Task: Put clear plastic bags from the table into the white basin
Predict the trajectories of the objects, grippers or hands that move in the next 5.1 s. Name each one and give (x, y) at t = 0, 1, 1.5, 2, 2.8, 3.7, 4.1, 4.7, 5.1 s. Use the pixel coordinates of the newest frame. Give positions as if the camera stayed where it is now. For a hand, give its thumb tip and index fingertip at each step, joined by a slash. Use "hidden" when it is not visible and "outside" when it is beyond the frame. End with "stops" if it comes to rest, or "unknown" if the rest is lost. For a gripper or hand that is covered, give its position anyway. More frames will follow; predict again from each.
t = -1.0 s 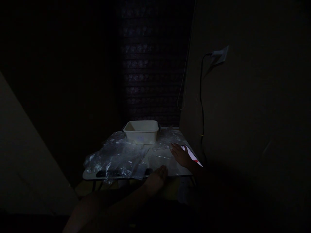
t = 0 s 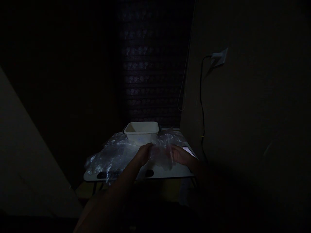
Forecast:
clear plastic bag: (162, 155) (162, 159) (162, 156) (161, 161) (159, 163) (158, 163) (158, 163) (161, 163) (158, 163)
left hand: (154, 146)/(156, 147) (154, 153)/(156, 150) (152, 152)/(154, 148) unknown
right hand: (171, 145)/(168, 148) (170, 151)/(169, 150) (172, 151)/(170, 148) (173, 154)/(171, 150) (165, 170)/(165, 154) (158, 166)/(156, 157) (158, 168)/(156, 159) (168, 160)/(169, 153) (157, 167)/(155, 159)

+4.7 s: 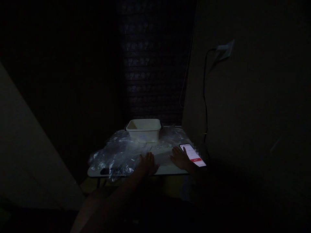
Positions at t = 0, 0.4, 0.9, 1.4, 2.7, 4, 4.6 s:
clear plastic bag: (162, 159) (159, 159) (161, 159) (163, 159) (168, 160) (167, 155) (167, 153)
right hand: (169, 156)/(170, 150) (159, 163)/(157, 155) (167, 159)/(166, 151) (173, 155)/(173, 150) (175, 161)/(174, 158) (170, 150)/(171, 152) (171, 151)/(170, 149)

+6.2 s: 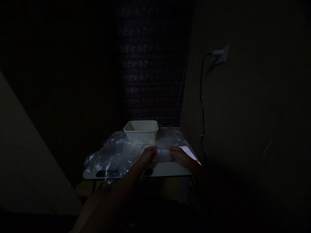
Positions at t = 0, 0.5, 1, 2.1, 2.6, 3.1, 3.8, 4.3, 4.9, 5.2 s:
clear plastic bag: (163, 155) (164, 155) (166, 159) (165, 166) (165, 166) (165, 166) (165, 166) (165, 165) (166, 165) (167, 163)
left hand: (158, 153)/(159, 151) (158, 150)/(158, 151) (162, 164)/(160, 152) (169, 179)/(165, 159) (168, 179)/(165, 159) (168, 179)/(165, 159) (169, 179)/(165, 159) (167, 178)/(164, 159) (168, 177)/(163, 159) (168, 174)/(163, 158)

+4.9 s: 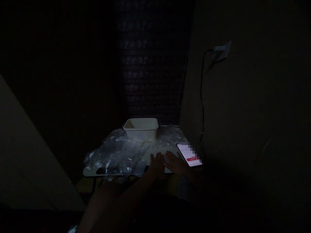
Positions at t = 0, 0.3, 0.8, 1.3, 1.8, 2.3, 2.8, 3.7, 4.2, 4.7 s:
clear plastic bag: (165, 162) (166, 161) (166, 160) (166, 162) (167, 164) (167, 165) (157, 149) (163, 165) (164, 170) (159, 155)
left hand: (167, 174)/(163, 157) (167, 171)/(163, 156) (164, 171)/(163, 157) (165, 168)/(164, 162) (165, 171)/(165, 167) (163, 170)/(163, 169) (151, 146)/(152, 147) (159, 180)/(164, 160) (161, 175)/(163, 167) (154, 157)/(153, 156)
right hand: (165, 165)/(164, 155) (165, 167)/(166, 153) (169, 170)/(167, 152) unknown

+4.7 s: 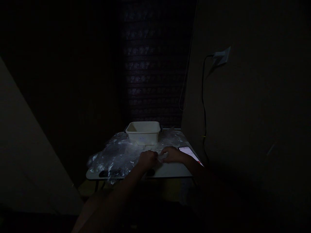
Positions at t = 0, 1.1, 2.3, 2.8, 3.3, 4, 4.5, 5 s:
clear plastic bag: (161, 159) (157, 152) (146, 125) (139, 136) (137, 139) (140, 133) hidden hidden
left hand: (157, 160)/(155, 160) (152, 149)/(152, 150) (129, 131)/(126, 129) (127, 139)/(122, 134) (127, 139)/(123, 134) (128, 131)/(128, 129) (133, 138)/(133, 134) (148, 150)/(149, 152)
right hand: (163, 163)/(160, 155) (159, 148)/(157, 148) (150, 122)/(148, 123) (142, 131)/(141, 132) (136, 134)/(137, 134) (152, 126)/(150, 126) (167, 139)/(165, 138) (168, 148)/(165, 146)

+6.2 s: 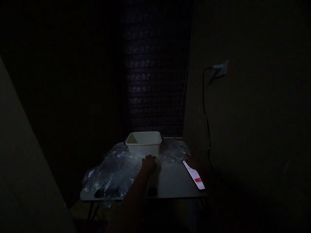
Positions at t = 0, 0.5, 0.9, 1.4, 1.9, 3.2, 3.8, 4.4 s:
clear plastic bag: hidden (170, 153) (171, 153) (171, 161) (167, 159) stops
left hand: (155, 164)/(155, 159) (153, 161)/(151, 157) (156, 159)/(156, 155) (167, 158)/(167, 152) (157, 152)/(159, 153) (153, 158)/(158, 154) (156, 157)/(158, 156) (150, 150)/(153, 146)

